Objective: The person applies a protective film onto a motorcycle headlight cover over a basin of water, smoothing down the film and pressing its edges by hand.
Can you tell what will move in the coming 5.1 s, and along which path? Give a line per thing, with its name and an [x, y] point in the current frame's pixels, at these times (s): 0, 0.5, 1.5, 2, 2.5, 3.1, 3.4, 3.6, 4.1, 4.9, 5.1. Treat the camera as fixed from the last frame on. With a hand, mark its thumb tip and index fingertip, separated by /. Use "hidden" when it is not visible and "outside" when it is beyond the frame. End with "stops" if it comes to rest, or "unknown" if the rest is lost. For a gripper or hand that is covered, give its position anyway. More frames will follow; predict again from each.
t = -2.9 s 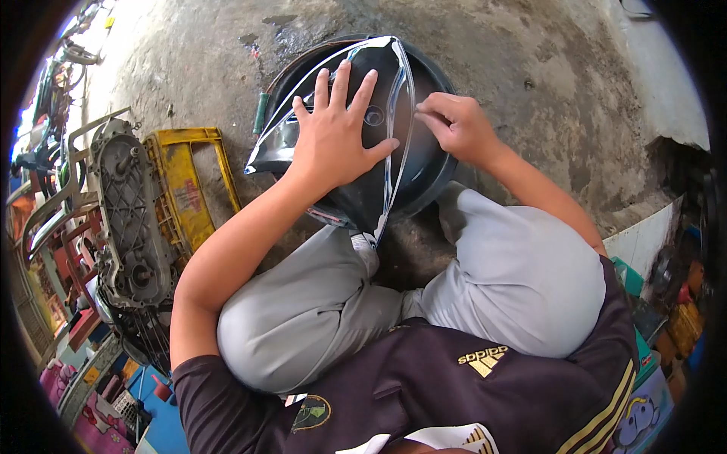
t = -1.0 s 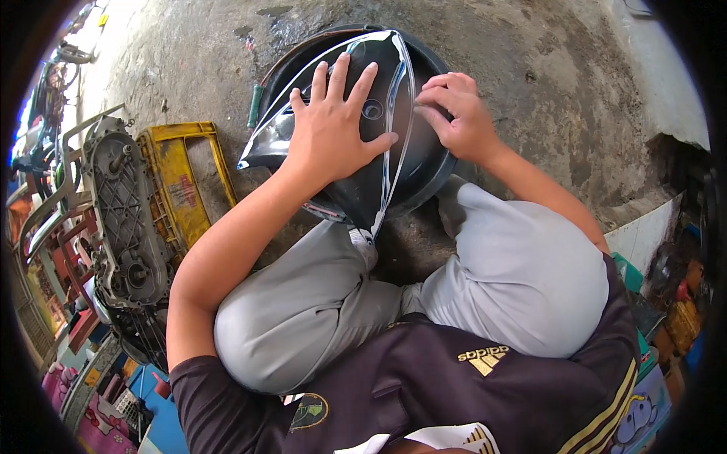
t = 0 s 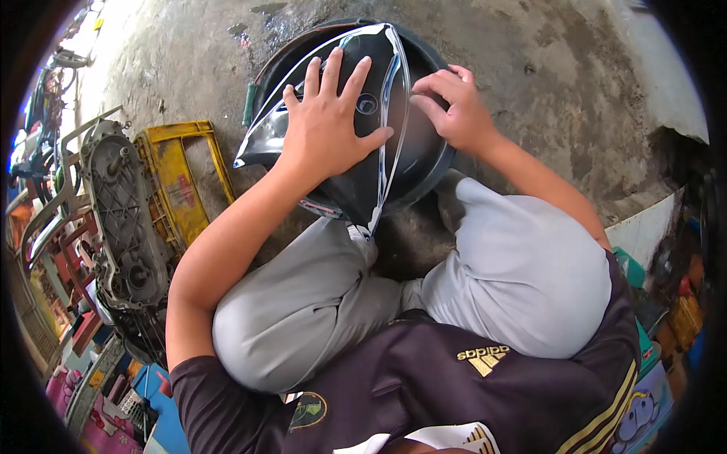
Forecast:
small dark piece of sandpaper: [413, 93] [412, 109] [412, 95] [414, 94] [411, 103] [412, 96] [408, 103] [410, 109] stops

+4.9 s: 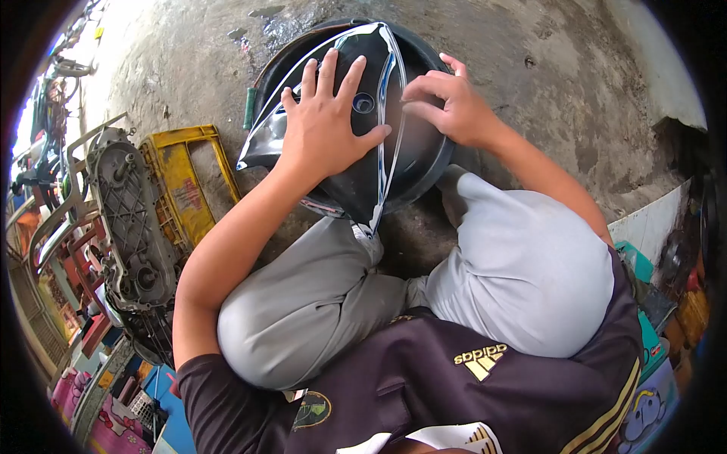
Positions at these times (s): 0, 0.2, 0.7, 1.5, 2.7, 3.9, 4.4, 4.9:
small dark piece of sandpaper: [404, 103] [408, 107] [404, 101] [401, 101] [411, 108] [408, 94] [410, 85] [409, 92]

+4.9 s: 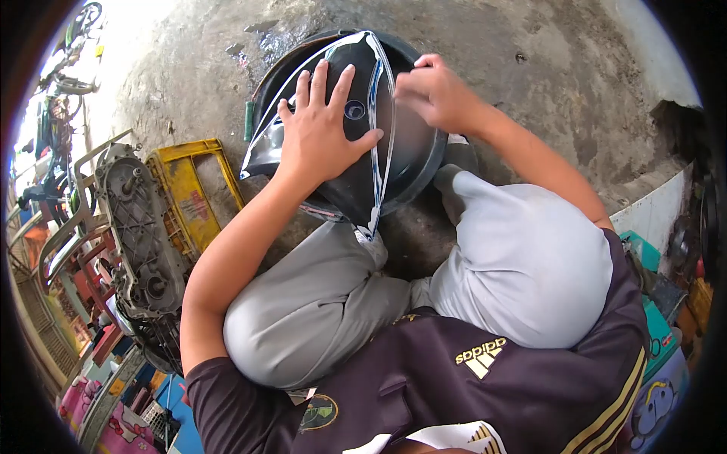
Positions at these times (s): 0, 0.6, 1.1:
small dark piece of sandpaper: [396, 96] [389, 96] [389, 77]
right hand: [402, 104]/[405, 103] [394, 98]/[398, 96] [394, 81]/[395, 80]

